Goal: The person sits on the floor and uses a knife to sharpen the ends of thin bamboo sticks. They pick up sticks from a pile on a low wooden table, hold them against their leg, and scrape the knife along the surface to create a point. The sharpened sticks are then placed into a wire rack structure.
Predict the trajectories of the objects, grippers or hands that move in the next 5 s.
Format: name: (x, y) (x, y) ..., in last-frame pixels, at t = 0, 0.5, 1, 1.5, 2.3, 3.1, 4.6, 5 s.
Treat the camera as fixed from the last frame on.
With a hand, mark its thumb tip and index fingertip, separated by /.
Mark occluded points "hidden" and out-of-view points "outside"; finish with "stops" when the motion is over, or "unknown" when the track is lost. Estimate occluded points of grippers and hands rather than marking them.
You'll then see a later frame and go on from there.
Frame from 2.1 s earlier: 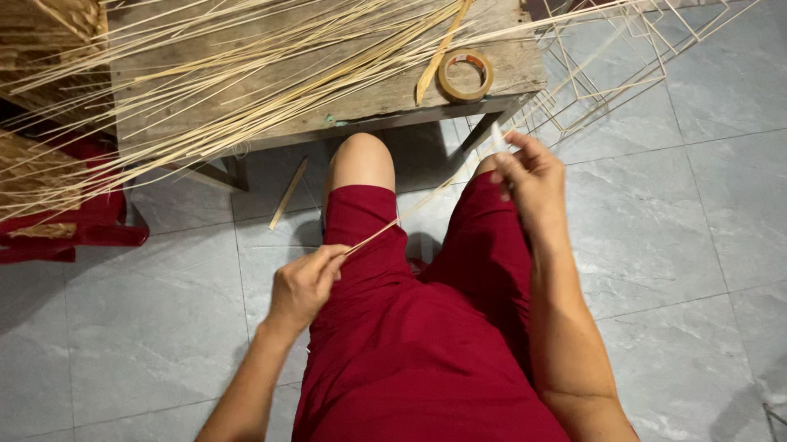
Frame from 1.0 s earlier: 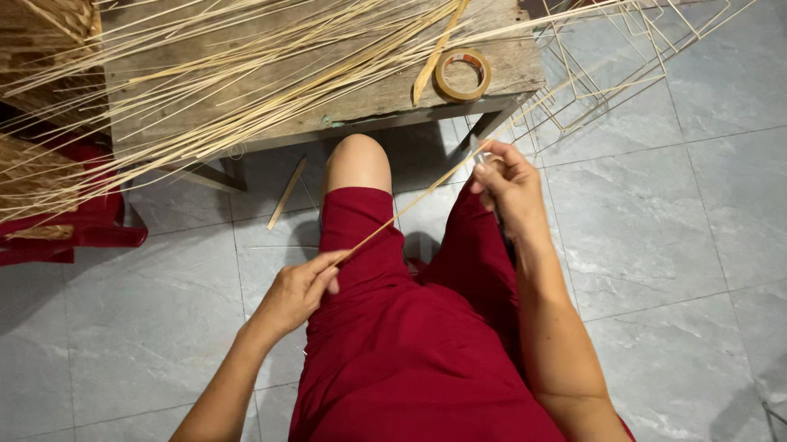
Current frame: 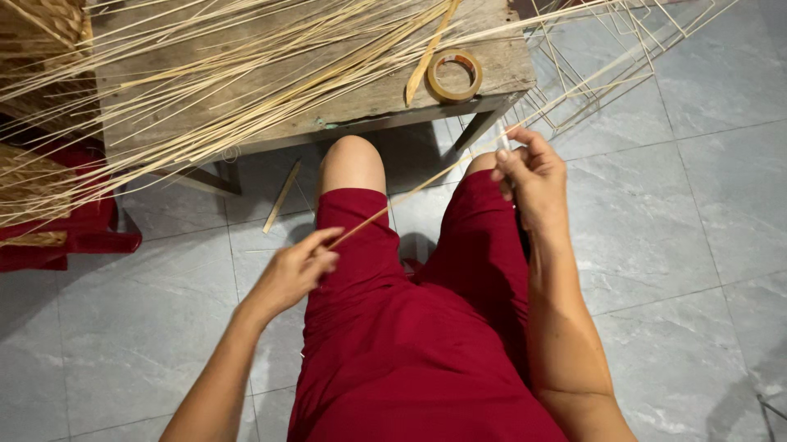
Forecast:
black-handled knife: (514, 190) (497, 192) (555, 187) (593, 184) (671, 189) (507, 178) (445, 159) (434, 151)
thin bamboo stick: (486, 145) (516, 126) (514, 148) (506, 163) (408, 180) (507, 117) hidden hidden
left hand: (332, 254)/(340, 232) (418, 211)/(431, 198) (330, 249)/(346, 242) (297, 258)/(313, 252) (249, 267)/(265, 259) (390, 203)/(403, 196) (284, 55)/(288, 47) (385, 163)/(400, 158)
right hand: (500, 152)/(504, 136) (484, 164)/(486, 145) (548, 145)/(553, 130) (591, 137)/(599, 121) (695, 118)/(695, 106) (502, 118)/(495, 129) (426, 114)/(413, 124) (415, 104)/(403, 114)

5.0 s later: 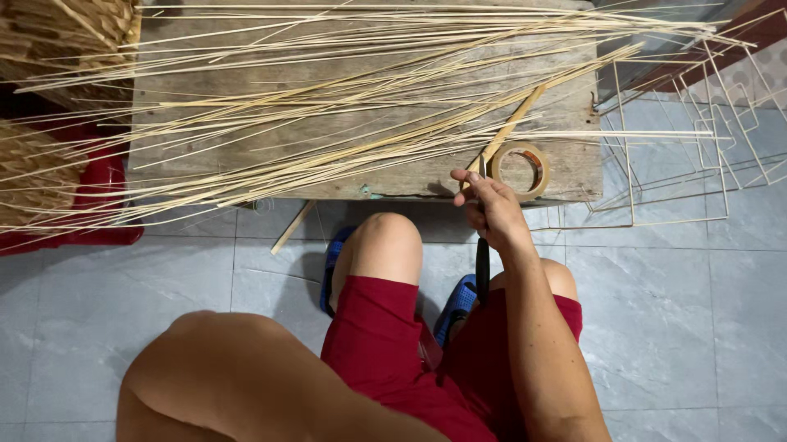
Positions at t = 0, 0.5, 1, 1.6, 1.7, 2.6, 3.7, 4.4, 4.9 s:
black-handled knife: (482, 228) (486, 230) (491, 234) (490, 230) (490, 231) (490, 255) (663, 358) (449, 373) (472, 347)
long bamboo stick: hidden hidden hidden hidden hidden (423, 172) (587, 322) (453, 335) (388, 389)
left hand: (451, 297)/(469, 296) (455, 281)/(483, 284) (393, 116)/(407, 115) (402, 123)/(396, 117) (399, 118)/(397, 114) (446, 171)/(459, 160) (389, 302)/(393, 277) (621, 300)/(646, 259) (561, 308)/(592, 287)
right hand: (475, 175)/(456, 177) (484, 176)/(464, 175) (494, 177)/(471, 175) (492, 172)/(470, 170) (492, 173)/(470, 171) (500, 192)/(474, 190) (779, 341)/(756, 351) (416, 341)/(407, 344) (486, 322)/(444, 309)

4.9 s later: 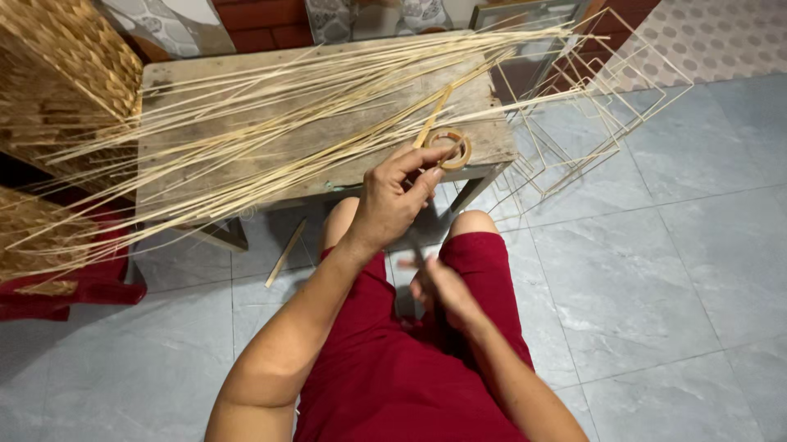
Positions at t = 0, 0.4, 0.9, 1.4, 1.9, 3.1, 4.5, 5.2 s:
black-handled knife: (429, 285) (487, 238) (479, 247) (479, 250) (480, 250) (480, 246) (470, 247) (471, 227)
long bamboo stick: (338, 273) (338, 287) (330, 286) (329, 289) (329, 287) (325, 290) (371, 252) (437, 195)
left hand: (438, 173)/(451, 150) (445, 199)/(456, 179) (449, 208)/(459, 184) (447, 208)/(457, 184) (446, 208)/(458, 184) (447, 208)/(456, 190) (421, 227)/(431, 209) (412, 220)/(420, 215)
right hand: (430, 254)/(400, 263) (509, 209)/(489, 170) (495, 218)/(479, 180) (497, 217)/(479, 181) (497, 220)/(481, 185) (497, 210)/(479, 190) (475, 207)/(467, 195) (478, 189)/(469, 179)

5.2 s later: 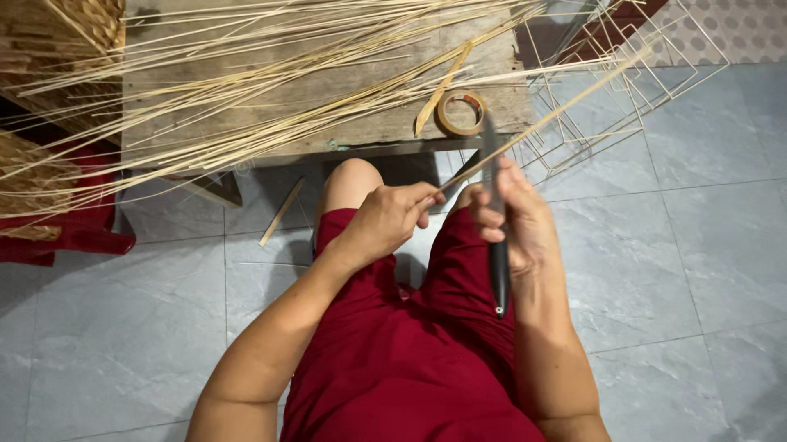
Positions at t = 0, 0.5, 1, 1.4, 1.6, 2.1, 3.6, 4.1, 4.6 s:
black-handled knife: (494, 215) (486, 219) (468, 230) (472, 222) (458, 227) stops
long bamboo stick: (461, 178) (498, 154) (493, 144) (512, 142) (512, 152) (504, 157) (472, 176) (464, 172) (446, 182)
thin bamboo sliver: hidden hidden hidden hidden hidden hidden (558, 147) (545, 149) (511, 165)
left hand: (432, 202)/(441, 198) (419, 214)/(432, 212) (429, 202)/(440, 196) (426, 196)/(439, 189) (432, 196)/(442, 189) (432, 196)/(441, 189) (418, 204)/(421, 199) stops
right hand: (507, 175)/(498, 163) (494, 182)/(486, 171) (470, 189)/(460, 181) (476, 187)/(462, 176) (459, 191)/(446, 186) (457, 194)/(445, 189) stops

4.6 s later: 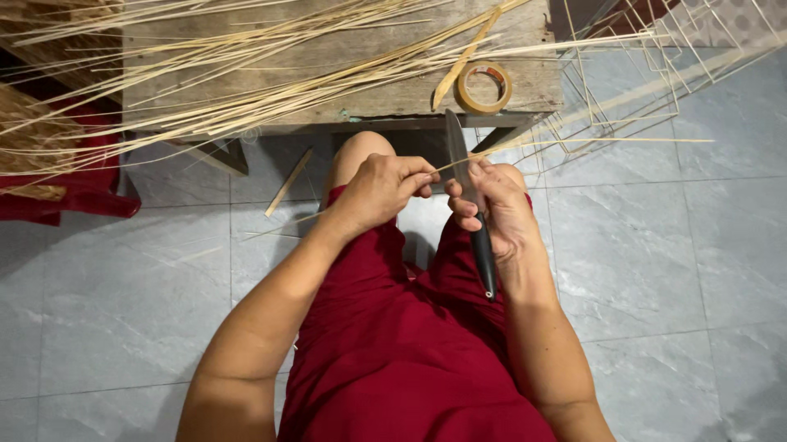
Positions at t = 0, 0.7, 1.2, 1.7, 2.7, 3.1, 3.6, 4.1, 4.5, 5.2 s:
black-handled knife: (472, 204) (470, 204) (452, 217) (421, 234) (426, 230) (447, 226) (442, 227) (442, 226) (440, 226) (398, 250)
long bamboo stick: (467, 158) (465, 159) (468, 155) (446, 185) (442, 180) (454, 189) (439, 191) (434, 193) (431, 195) (428, 168)
thin bamboo sliver: (541, 144) (519, 132) (522, 116) (500, 118) (363, 70) (280, 47) (185, 20) (128, 75) hidden hidden
left hand: (430, 176)/(434, 174) (435, 176)/(439, 175) (452, 170)/(448, 143) (469, 140)/(462, 141) (366, 27)/(373, 30) outside (179, 46)/(177, 39) (111, 81)/(115, 79) (133, 99)/(114, 64) (459, 145)/(460, 137)
right hand: (474, 168)/(463, 166) (473, 166)/(459, 170) (440, 189)/(436, 170) (414, 193)/(406, 196) (420, 199)/(417, 203) (445, 194)/(442, 196) (438, 196)/(437, 200) (438, 196)/(436, 199) (434, 196)/(432, 200) (375, 213)/(372, 217)

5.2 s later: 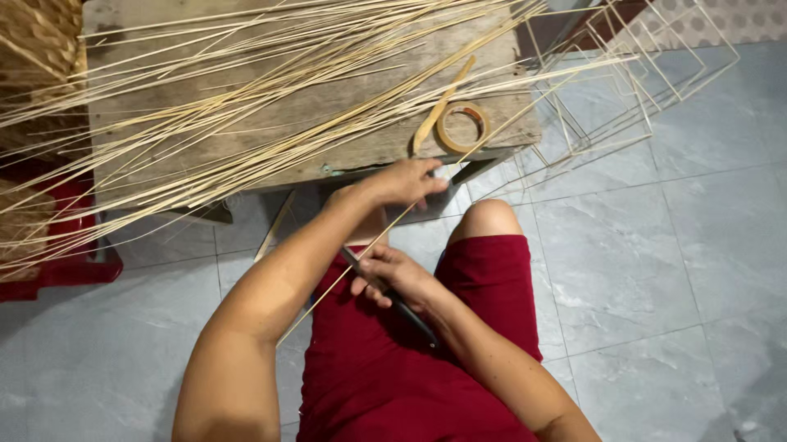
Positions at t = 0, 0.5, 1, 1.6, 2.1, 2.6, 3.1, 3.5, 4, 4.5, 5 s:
black-handled knife: (390, 296) (502, 254) (515, 247) (514, 251) (448, 286) (480, 319) (503, 304) (498, 304) (498, 306) (493, 304) (487, 305)
long bamboo stick: (412, 206) (399, 207) (385, 262) (389, 254) (338, 288) (314, 347) (318, 350) (317, 354) (315, 355) (318, 357) (324, 356)
left hand: (440, 179)/(441, 168) (331, 243)/(344, 242) (276, 314)/(287, 309) (272, 315)/(282, 309) (350, 231)/(358, 209) (470, 230)/(480, 210) (478, 243)/(485, 226) (476, 243)/(483, 229) (478, 244)/(484, 232) (475, 243)/(480, 232) (468, 247)/(487, 233)
right hand: (363, 260)/(360, 264) (512, 220)/(495, 200) (522, 219)/(509, 196) (521, 220)/(502, 202) (440, 261)/(422, 236) (461, 302)/(437, 272) (524, 279)/(500, 220) (522, 276)/(499, 218) (521, 277)/(498, 217) (513, 277)/(496, 220) (505, 283)/(494, 222)

